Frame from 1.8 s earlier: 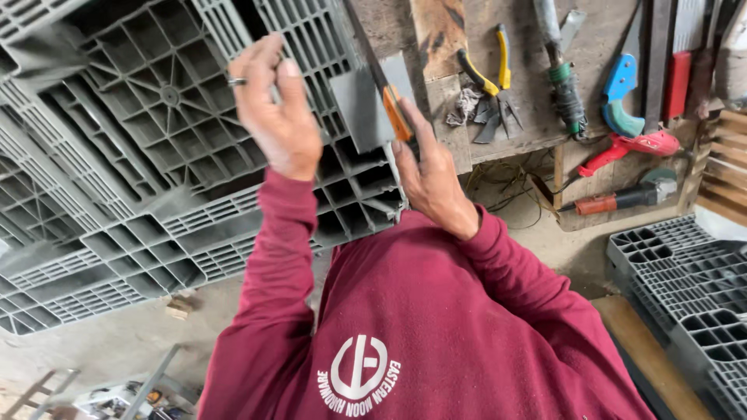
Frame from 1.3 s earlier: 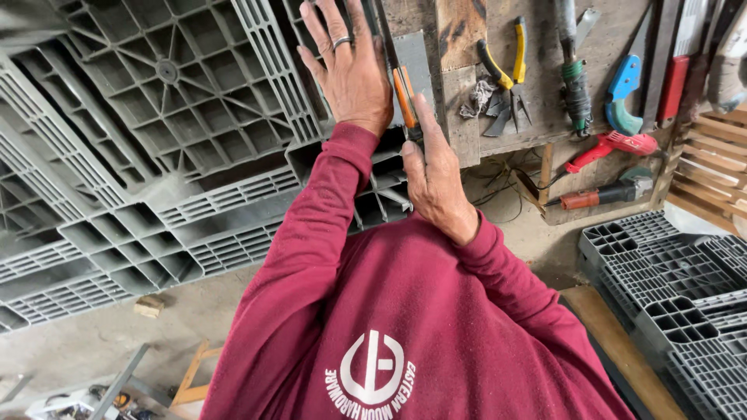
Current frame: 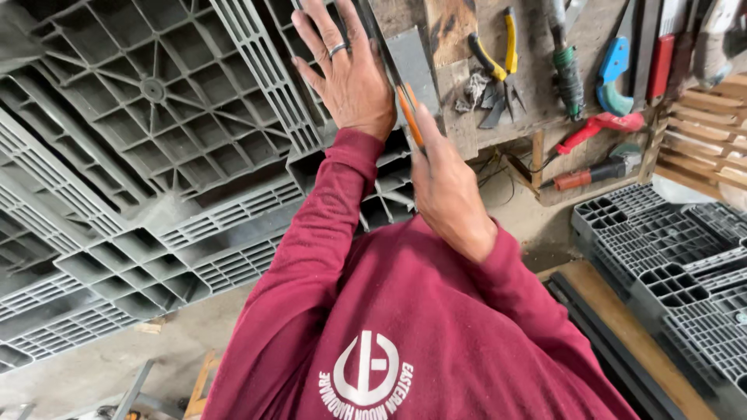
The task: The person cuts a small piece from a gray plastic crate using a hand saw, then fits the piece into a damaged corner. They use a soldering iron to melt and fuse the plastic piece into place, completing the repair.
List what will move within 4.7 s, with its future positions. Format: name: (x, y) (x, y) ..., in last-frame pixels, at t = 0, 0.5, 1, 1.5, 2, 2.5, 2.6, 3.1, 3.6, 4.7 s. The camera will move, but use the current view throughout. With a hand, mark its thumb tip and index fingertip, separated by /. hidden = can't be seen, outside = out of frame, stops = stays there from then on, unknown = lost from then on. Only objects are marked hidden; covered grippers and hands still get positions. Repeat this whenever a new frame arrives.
hand saw with orange handle: (397, 82) (399, 55) (426, 142) (427, 146) (403, 77) (401, 77) (406, 82) (405, 93) (440, 160) (450, 158)
left hand: (369, 42)/outside (378, 39)/outside (374, 46)/(338, 0) (370, 36)/outside (373, 35)/outside (375, 39)/outside (374, 36)/outside (369, 32)/outside (366, 32)/outside (370, 12)/outside
right hand: (423, 168)/(431, 122) (422, 129)/(426, 83) (461, 218)/(461, 174) (460, 233)/(463, 188) (423, 142)/(430, 94) (434, 155)/(434, 111) (427, 138)/(431, 94) (441, 168)/(441, 125) (473, 239)/(473, 191) (485, 241)/(487, 195)

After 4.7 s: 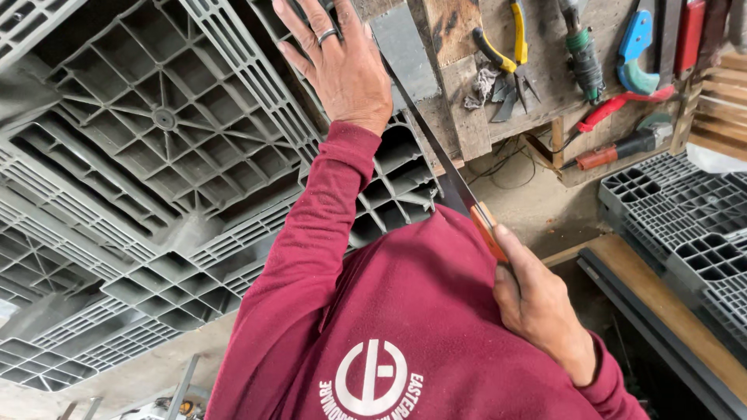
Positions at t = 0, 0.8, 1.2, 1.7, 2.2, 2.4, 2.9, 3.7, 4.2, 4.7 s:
hand saw with orange handle: (453, 173) (402, 107) (404, 102) (444, 173) (388, 109) (385, 99) (418, 151) (424, 171) (378, 107) (375, 79)
left hand: (366, 28)/outside (355, 31)/outside (359, 44)/(335, 13) (370, 42)/outside (338, 21)/outside (337, 26)/outside (341, 24)/outside (333, 20)/outside (336, 26)/outside (337, 26)/outside
right hand: (492, 254)/(492, 209) (429, 188)/(433, 143) (444, 182)/(443, 138) (482, 252)/(481, 204) (404, 176)/(411, 133) (410, 173)/(415, 129) (459, 242)/(464, 197) (463, 248)/(459, 201) (413, 175)/(415, 127) (408, 148)/(404, 104)

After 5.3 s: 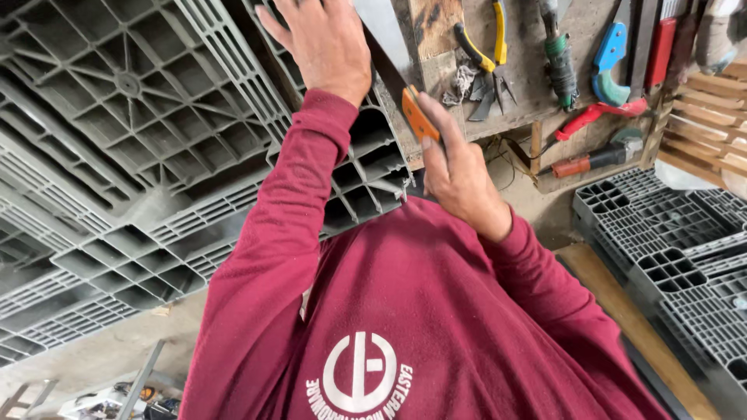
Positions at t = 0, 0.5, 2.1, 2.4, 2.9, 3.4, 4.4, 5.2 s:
hand saw with orange handle: (397, 84) (446, 170) (397, 58) (406, 113) (401, 77) (553, 72) outside outside
gray plastic strip: (386, 29) (386, 29) (386, 29) (386, 29) (386, 29) (386, 29) outside (372, 184)
flat gray plastic rectangle: hidden hidden hidden hidden hidden (352, 31) (569, 32) (569, 32)
left hand: (346, 10)/outside outside unknown
right hand: (436, 159)/(436, 113) (485, 252)/(482, 198) (433, 127)/(430, 81) (457, 194)/(451, 143) (451, 151)/(444, 105) (527, 159)/(556, 123) (558, 92)/(571, 63) (487, 402)/(494, 389)

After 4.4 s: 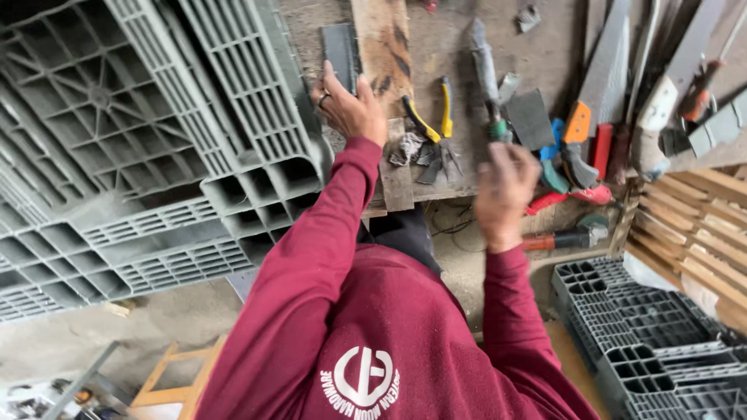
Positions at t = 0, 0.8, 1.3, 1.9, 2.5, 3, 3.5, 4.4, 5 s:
large gray plastic pallet: (117, 152) (117, 152) (153, 254) (103, 257) (65, 248) (163, 252) (235, 242) stops
gray plastic strip: (340, 56) (304, 221) (172, 316) (88, 349) (59, 344) (79, 341) (217, 324) (228, 293) (207, 299)
left hand: (368, 80)/(332, 64) (325, 205)/(337, 180) (250, 277)/(202, 272) (167, 294)/(122, 300) (136, 282)/(85, 295) (137, 280)/(107, 272) (262, 288)/(257, 282) (267, 264)/(260, 268) (254, 261)/(236, 268)
right hand: (488, 167)/(496, 146) outside (275, 168)/(278, 144) (267, 183)/(270, 190) (238, 157)/(247, 158) (269, 167)/(262, 149) (308, 240)/(305, 229) (278, 255)/(269, 245) (271, 237)/(262, 248)

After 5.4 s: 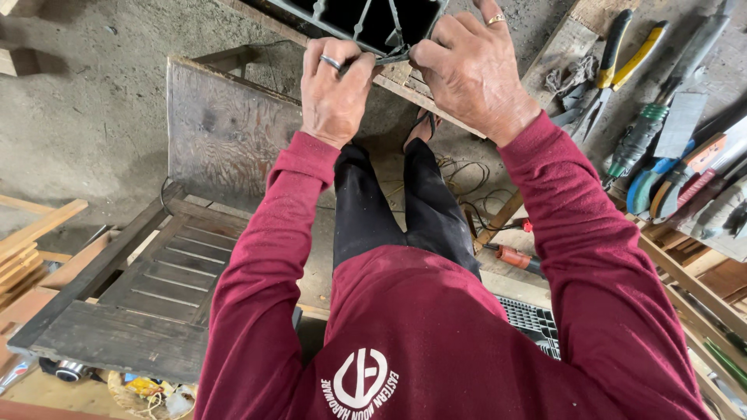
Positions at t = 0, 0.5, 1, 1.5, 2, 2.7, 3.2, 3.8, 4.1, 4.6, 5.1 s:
gray plastic strip: (385, 60) (379, 61) (389, 67) (392, 64) (369, 55) (367, 103) (372, 108) (380, 107) (385, 106) (394, 104) (398, 117)
left hand: (368, 67)/(374, 57) (382, 65)/(392, 58) (384, 72)/(375, 59) (390, 70)/(379, 64) (369, 66)/(356, 65) (319, 82)/(332, 81) (356, 90)/(362, 90) (382, 113)/(374, 98) (383, 112)/(381, 102) (382, 111)/(385, 101) (389, 121)/(389, 113)
right hand: (436, 61)/(427, 67) (419, 66)/(434, 45) (412, 69)/(419, 66) (418, 71)/(419, 67) (402, 61)/(380, 68) (421, 83)/(403, 100) (422, 92)/(403, 100) (423, 97)/(403, 108) (424, 96)/(403, 106) (427, 95)/(408, 105) (424, 109)/(413, 127)

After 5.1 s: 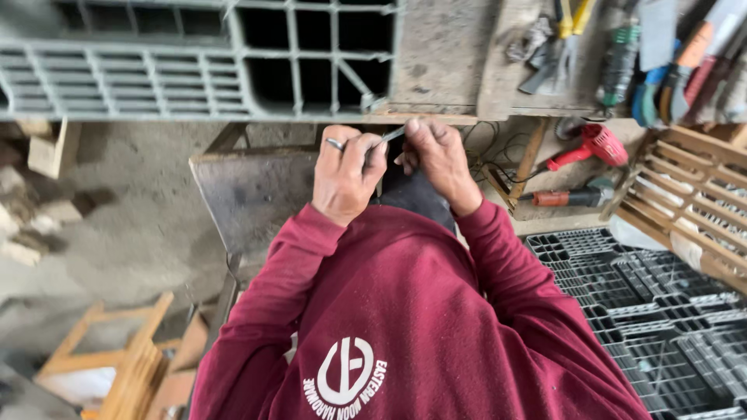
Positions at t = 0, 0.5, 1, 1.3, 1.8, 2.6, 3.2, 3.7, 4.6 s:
hand saw with orange handle: (712, 26) (712, 26) outside outside outside (458, 17) outside outside (459, 46)
gray plastic strip: (391, 135) (569, 60) (623, 85) (644, 44) outside outside outside outside outside
left hand: (382, 143)/(378, 137) (556, 49)/(544, 48) (626, 61)/(612, 60) (647, 14)/(628, 18) outside outside outside outside outside
right hand: (413, 120)/(411, 137) (654, 116)/(651, 111) (688, 93)/(727, 89) (736, 119)/outside (567, 189)/(597, 142) (415, 157)/(438, 121) (407, 117)/(431, 76) (417, 69)/(440, 27) (414, 204)/(439, 170)

